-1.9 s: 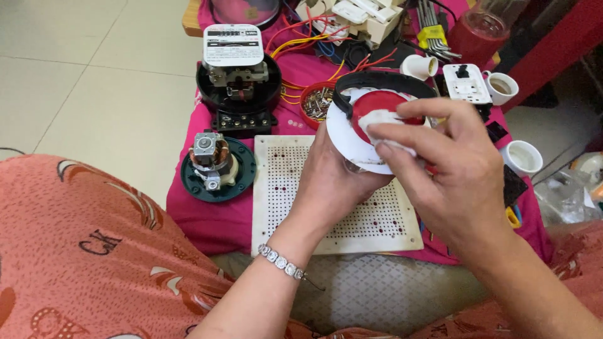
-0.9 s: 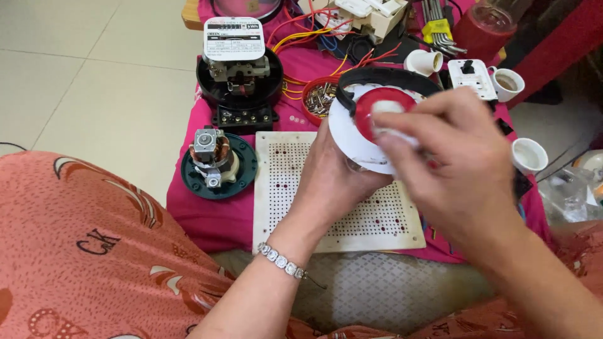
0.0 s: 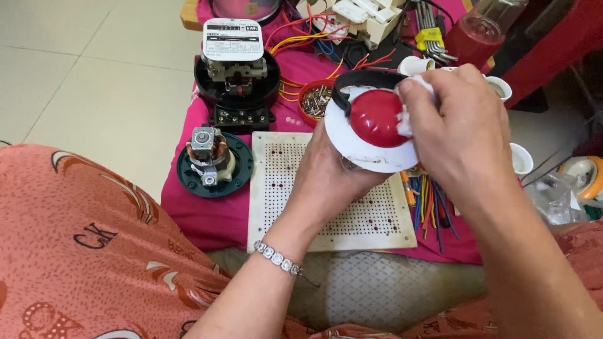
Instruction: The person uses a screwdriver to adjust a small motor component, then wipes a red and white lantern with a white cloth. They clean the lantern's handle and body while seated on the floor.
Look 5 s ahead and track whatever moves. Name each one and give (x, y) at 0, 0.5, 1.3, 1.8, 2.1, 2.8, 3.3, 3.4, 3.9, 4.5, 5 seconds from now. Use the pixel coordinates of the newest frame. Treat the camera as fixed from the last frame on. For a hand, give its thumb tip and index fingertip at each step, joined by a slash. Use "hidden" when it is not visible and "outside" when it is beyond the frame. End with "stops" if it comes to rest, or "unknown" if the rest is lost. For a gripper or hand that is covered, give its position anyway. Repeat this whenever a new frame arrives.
white cloth: (413, 104) (414, 147) (385, 161) (375, 158) (405, 156) (375, 157) (392, 166) (376, 168) (397, 164) (444, 154) (450, 127)
left hand: (393, 171)/(362, 108) (392, 175)/(360, 109) (388, 185)/(367, 114) (376, 177)/(365, 119) (395, 173)/(353, 116) (373, 172)/(348, 125) (383, 170)/(350, 119) (378, 174)/(355, 120) (379, 166)/(348, 121) (400, 172)/(348, 119) (401, 175)/(348, 123)
right hand: (411, 85)/(415, 89) (411, 175)/(400, 157) (387, 187)/(379, 170) (377, 182)/(370, 166) (404, 172)/(396, 156) (372, 169)/(368, 149) (383, 165)/(385, 153) (364, 166)/(365, 148) (386, 160)/(382, 150) (428, 147)/(452, 137) (438, 124)/(442, 118)

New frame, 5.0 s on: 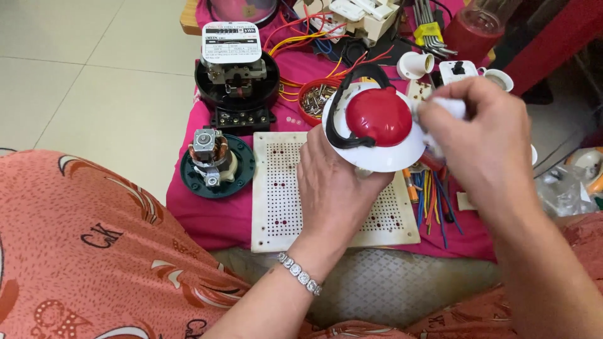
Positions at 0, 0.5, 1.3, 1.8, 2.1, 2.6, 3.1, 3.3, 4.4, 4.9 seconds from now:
white cloth: (443, 115) (430, 146) (423, 95) (430, 99) (423, 150) (442, 123) (439, 109) (420, 180) (435, 115) (428, 96)
left hand: (395, 166)/(340, 116) (390, 163)/(338, 110) (386, 173)/(356, 109) (390, 174)/(355, 111) (390, 165)/(352, 109) (383, 176)/(358, 112) (386, 173)/(347, 108) (388, 167)/(341, 107) (388, 176)/(352, 106) (383, 177)/(352, 107)
right hand: (430, 112)/(434, 106) (422, 146)/(423, 127) (415, 92)/(411, 82) (421, 97)/(424, 84) (418, 146)/(416, 130) (430, 120)/(425, 113) (424, 107)/(422, 100) (415, 164)/(414, 152) (429, 107)/(421, 102) (417, 98)/(417, 91)

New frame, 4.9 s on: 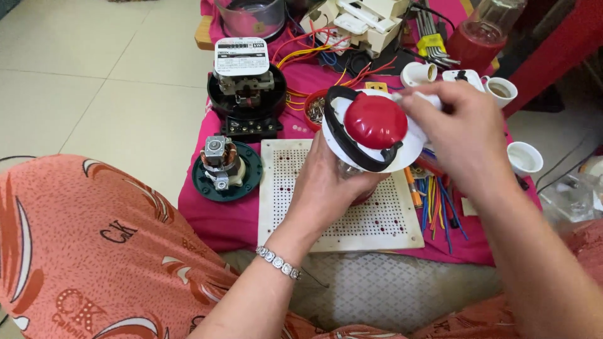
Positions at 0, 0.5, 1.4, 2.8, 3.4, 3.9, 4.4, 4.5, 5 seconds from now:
red and white lantern with black handle: (370, 135) (368, 131) (364, 141) (375, 143) (383, 133) (391, 140) (384, 141) stops
white cloth: (421, 102) (436, 138) (412, 82) (374, 86) (452, 74) (421, 101) (417, 109) (445, 95) (434, 104)
left hand: (380, 179)/(350, 113) (391, 166)/(342, 116) (313, 132)/(323, 99) (347, 118)/(355, 89) (380, 102)/(364, 50) (396, 133)/(388, 101) (393, 135)/(388, 102) (396, 134)/(390, 104) (392, 132)/(383, 104)
right hand: (411, 104)/(412, 97) (429, 128)/(429, 120) (415, 88)/(411, 55) (375, 80)/(366, 63) (463, 59)/(456, 46) (414, 91)/(419, 76) (413, 96)/(413, 87) (447, 75)/(437, 70) (436, 85)/(425, 86)

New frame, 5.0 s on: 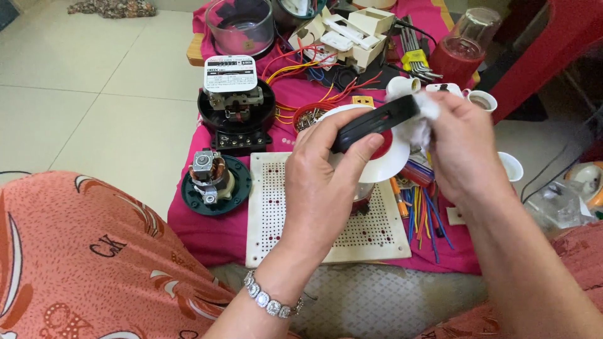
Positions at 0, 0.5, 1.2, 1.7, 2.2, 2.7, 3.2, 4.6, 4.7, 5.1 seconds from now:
red and white lantern with black handle: (369, 151) (372, 152) (367, 154) (366, 153) (352, 153) (357, 155) (370, 152) (367, 150) (365, 150) (368, 157)
white cloth: (420, 116) (427, 109) (417, 102) (421, 96) (371, 114) (376, 127) (421, 101) (392, 72) (386, 83) (388, 115)
left hand: (377, 144)/(368, 117) (376, 138)/(364, 108) (362, 140)/(354, 118) (363, 141)/(358, 121) (357, 146)/(357, 112) (357, 143)/(357, 112) (369, 141)/(366, 119) (356, 96)/(374, 117) (333, 84)/(371, 94) (347, 90)/(391, 111)
right hand: (421, 97)/(411, 98) (446, 85)/(430, 85) (405, 97)/(417, 95) (407, 86)/(420, 89) (364, 113)/(372, 101) (364, 132)/(368, 115) (415, 93)/(421, 90) (388, 77)/(388, 66) (384, 95)/(383, 71) (380, 122)/(384, 106)

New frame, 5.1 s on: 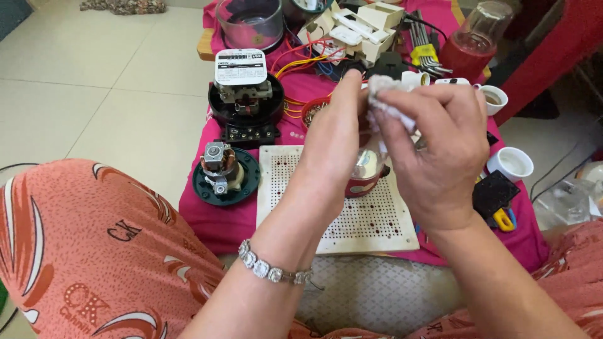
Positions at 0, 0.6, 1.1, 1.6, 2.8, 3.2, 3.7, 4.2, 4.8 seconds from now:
red and white lantern with black handle: (369, 146) (373, 143) (382, 135) (379, 133) (368, 126) (370, 132) (366, 133) stops
white cloth: (389, 104) (400, 97) (402, 71) (412, 70) (423, 130) (434, 97) (443, 100) (414, 89) (375, 98)
left hand: (349, 78)/(393, 101) (352, 76)/(401, 98) (353, 75)/(398, 96) (355, 72)/(391, 101) (375, 157)/(375, 144) (364, 156)/(365, 144) (362, 155)/(360, 146) (358, 155)/(357, 142) (360, 152)/(360, 137)
right hand: (382, 112)/(386, 95) (393, 95)/(401, 79) (398, 67)/(404, 58) (411, 64)/(417, 61) (422, 118)/(420, 111) (425, 97)/(426, 98) (428, 101)/(431, 102) (404, 90)/(407, 92) (366, 102)/(363, 101)

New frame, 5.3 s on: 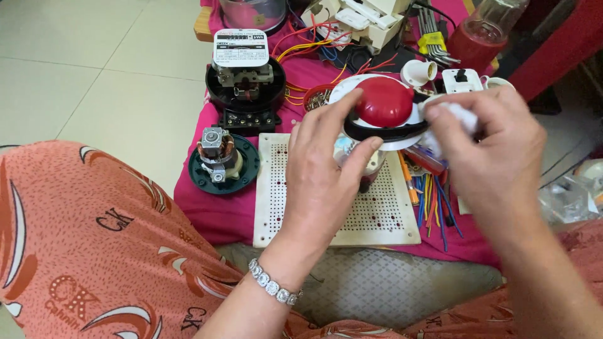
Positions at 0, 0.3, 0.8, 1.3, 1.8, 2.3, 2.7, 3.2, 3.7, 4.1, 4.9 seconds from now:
red and white lantern with black handle: (379, 123) (374, 118) (366, 135) (363, 132) (370, 129) (370, 129) (364, 121) (375, 120) (390, 114) (380, 124) (375, 135)
white cloth: (450, 121) (374, 135) (370, 107) (371, 95) (395, 100) (388, 82) (361, 122) (373, 125) (463, 95) (460, 83) (368, 80)
left hand: (374, 144)/(357, 93) (360, 147)/(346, 90) (369, 148)/(336, 88) (376, 147)/(328, 88) (374, 147)/(325, 89) (374, 146)/(328, 96) (368, 143)/(325, 97) (372, 143)/(347, 101) (387, 144)/(393, 118) (369, 96)/(346, 58) (374, 112)/(340, 84)
right hand: (435, 109)/(436, 105) (362, 135)/(359, 123) (355, 103)/(360, 94) (355, 85)/(363, 77) (377, 99)/(382, 92) (380, 72)/(379, 64) (354, 134)/(351, 123) (370, 136)/(358, 117) (459, 95)/(458, 83) (459, 82)/(466, 55) (365, 80)/(361, 72)

